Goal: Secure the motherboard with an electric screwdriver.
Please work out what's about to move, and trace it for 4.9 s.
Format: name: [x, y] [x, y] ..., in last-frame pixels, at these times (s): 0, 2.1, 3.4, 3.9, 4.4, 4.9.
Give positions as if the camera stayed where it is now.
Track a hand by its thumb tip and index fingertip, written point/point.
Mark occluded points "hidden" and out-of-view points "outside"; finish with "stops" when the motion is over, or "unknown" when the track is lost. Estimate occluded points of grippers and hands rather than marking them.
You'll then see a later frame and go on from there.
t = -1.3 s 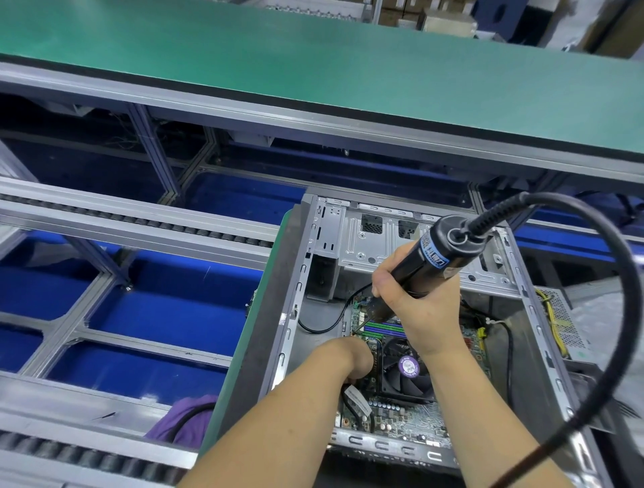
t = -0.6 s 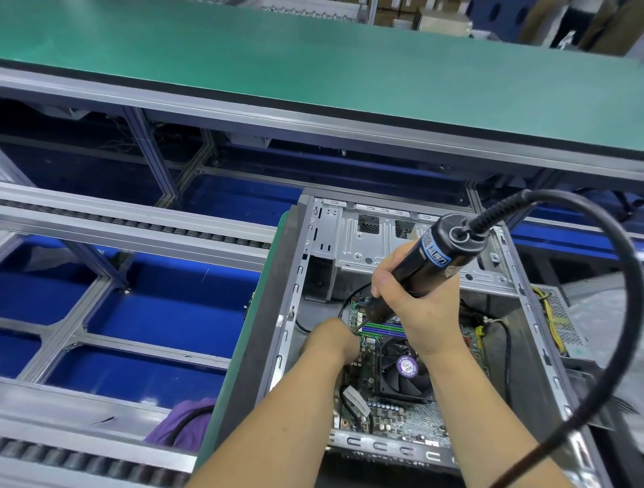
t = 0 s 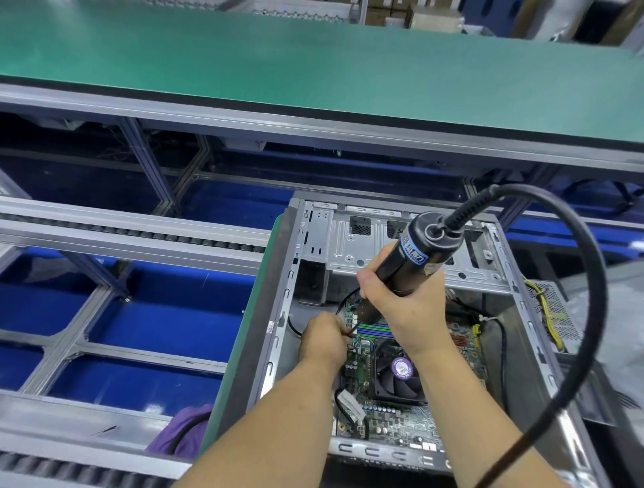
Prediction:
black electric screwdriver: [411, 260] [402, 263] outside outside outside outside
left hand: [340, 338]/[347, 339] [322, 319]/[327, 315] [405, 325]/[407, 321] [408, 324]/[410, 320] stops
right hand: [358, 268]/[369, 275] [353, 275]/[363, 282] [643, 245]/[640, 273] outside outside outside

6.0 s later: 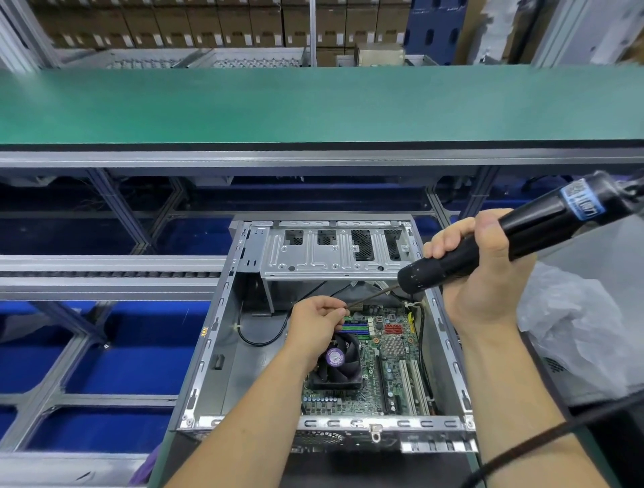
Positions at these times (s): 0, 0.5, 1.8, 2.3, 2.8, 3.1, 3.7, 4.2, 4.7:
black electric screwdriver: [520, 231] [523, 226] [439, 248] [432, 250] [411, 250] [417, 248] [468, 250] [397, 233] [198, 291]
left hand: [340, 313]/[345, 310] [360, 319]/[366, 324] [333, 318]/[332, 325] [333, 319]/[333, 327] [334, 318]/[333, 326] [335, 318]/[334, 326] [406, 320]/[413, 314] [328, 288]/[318, 307] [168, 362]/[175, 376]
right hand: [470, 213]/[471, 226] [468, 219]/[473, 229] [399, 246]/[407, 263] [392, 250]/[399, 266] [375, 259]/[384, 272] [377, 256]/[388, 271] [426, 241]/[429, 266] [348, 240]/[369, 249] [163, 327]/[223, 306]

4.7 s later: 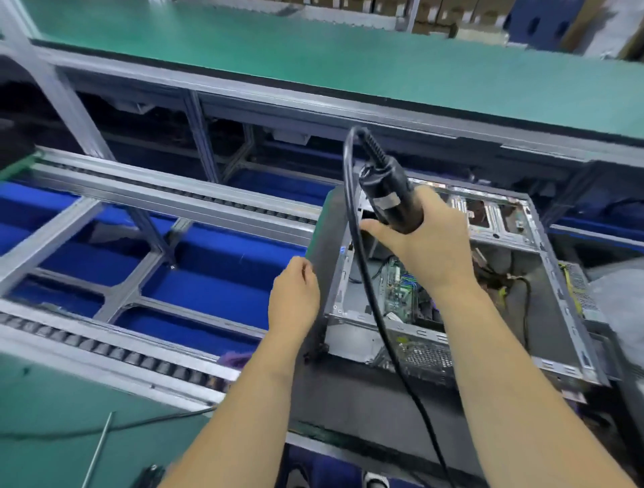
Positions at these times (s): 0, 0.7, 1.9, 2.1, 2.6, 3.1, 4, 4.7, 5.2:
black electric screwdriver: [394, 201] [352, 228] [427, 202] [508, 184] outside outside outside stops
handful of small screws: [316, 353] [318, 351] [330, 243] [379, 237] hidden hidden hidden hidden hidden
left hand: [307, 268]/[312, 281] [309, 356]/[311, 353] [333, 243]/[334, 234] [378, 235]/[385, 223] [478, 252]/[487, 261] [487, 288]/[492, 285] [474, 276]/[479, 270] [478, 275]/[481, 272] [477, 264]/[471, 267]
right hand: [365, 222]/[403, 220] [329, 249]/[372, 251] [392, 218]/[419, 226] [458, 193]/[477, 206] outside/[643, 193] outside outside outside outside

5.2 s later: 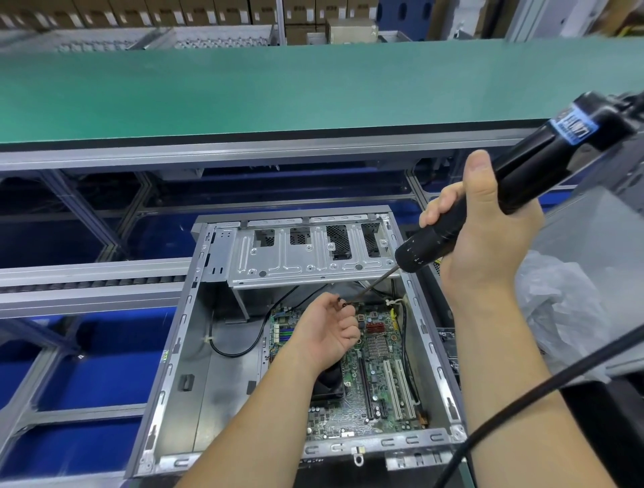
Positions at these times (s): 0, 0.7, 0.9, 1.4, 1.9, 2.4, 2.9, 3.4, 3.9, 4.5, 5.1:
black electric screwdriver: [518, 176] [495, 177] [491, 181] [508, 172] [522, 172] [523, 173] [516, 180] [514, 175] [481, 194] [428, 230] [419, 232]
left hand: [347, 302]/[339, 309] [351, 306]/[348, 303] [346, 309]/[346, 304] [342, 299]/[346, 303] [350, 306]/[354, 303] [353, 307]/[357, 302] [352, 306]/[355, 304] [360, 310]/[365, 300] [354, 306]/[361, 316] [420, 363]/[409, 361] [426, 359]/[413, 367]
right hand: [467, 152]/[463, 187] [444, 156]/[442, 188] [439, 162]/[437, 193] [452, 152]/[448, 187] [467, 150]/[460, 184] [470, 150]/[469, 188] [456, 166]/[459, 183] [450, 159]/[447, 192] [423, 182]/[426, 216] [384, 237]/[399, 252] [378, 239]/[393, 250]

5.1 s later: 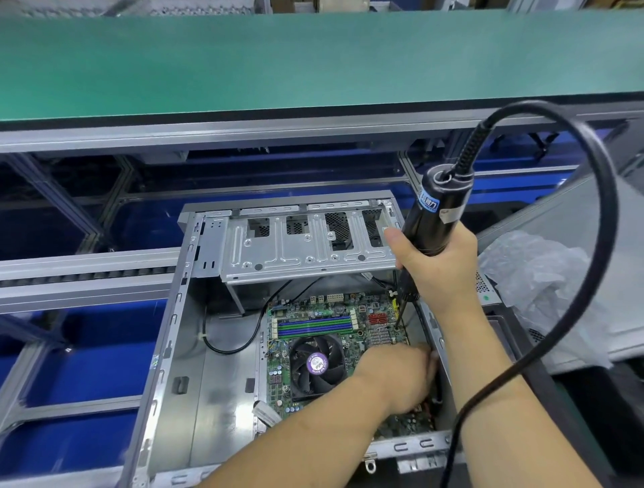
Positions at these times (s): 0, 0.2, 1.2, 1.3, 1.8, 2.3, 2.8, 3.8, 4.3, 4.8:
black electric screwdriver: [433, 221] [431, 222] [425, 227] [427, 225] [423, 227] [419, 227] [418, 228] [420, 233] [433, 231] [431, 231]
right hand: [388, 230]/[403, 241] [387, 231]/[402, 243] [386, 237]/[399, 249] [387, 235]/[400, 248] [381, 237]/[398, 246] [378, 238]/[395, 249] [374, 239]/[394, 250] [376, 245]/[391, 258] [387, 241]/[400, 257] [389, 240]/[399, 255]

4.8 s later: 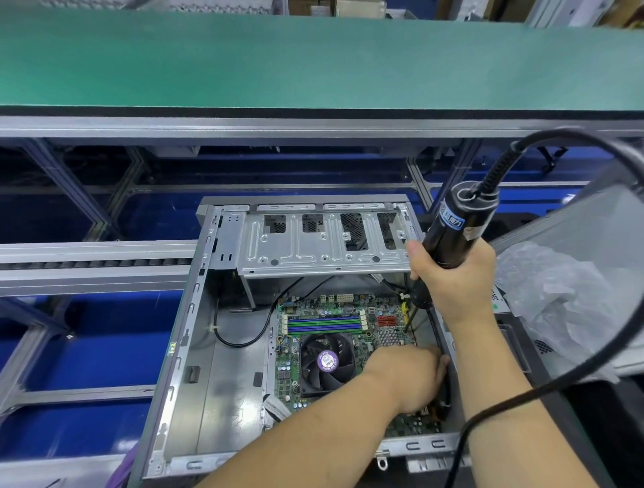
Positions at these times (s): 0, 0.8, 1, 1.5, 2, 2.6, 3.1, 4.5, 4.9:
black electric screwdriver: [453, 235] [439, 234] [438, 235] [441, 233] [528, 217] [519, 237] [516, 232] [437, 276] [424, 240]
open metal computer case with motherboard: [314, 332] [314, 332] [314, 332] [314, 332] [314, 332] [314, 332] [314, 332] [322, 330] [318, 311]
left hand: [442, 357]/[427, 359] [423, 368]/[420, 369] [426, 367]/[424, 376] [431, 364]/[425, 369] [345, 315]/[358, 304] [329, 316]/[340, 308] [312, 324]/[323, 320] [204, 280]/[196, 279] [214, 273]/[201, 289]
right hand: [411, 241]/[418, 258] [397, 244]/[411, 257] [398, 246]/[411, 259] [397, 244]/[414, 253] [466, 202]/[468, 233] [465, 223]/[463, 250] [452, 212]/[458, 243] [424, 293]/[445, 282] [413, 249]/[432, 242]

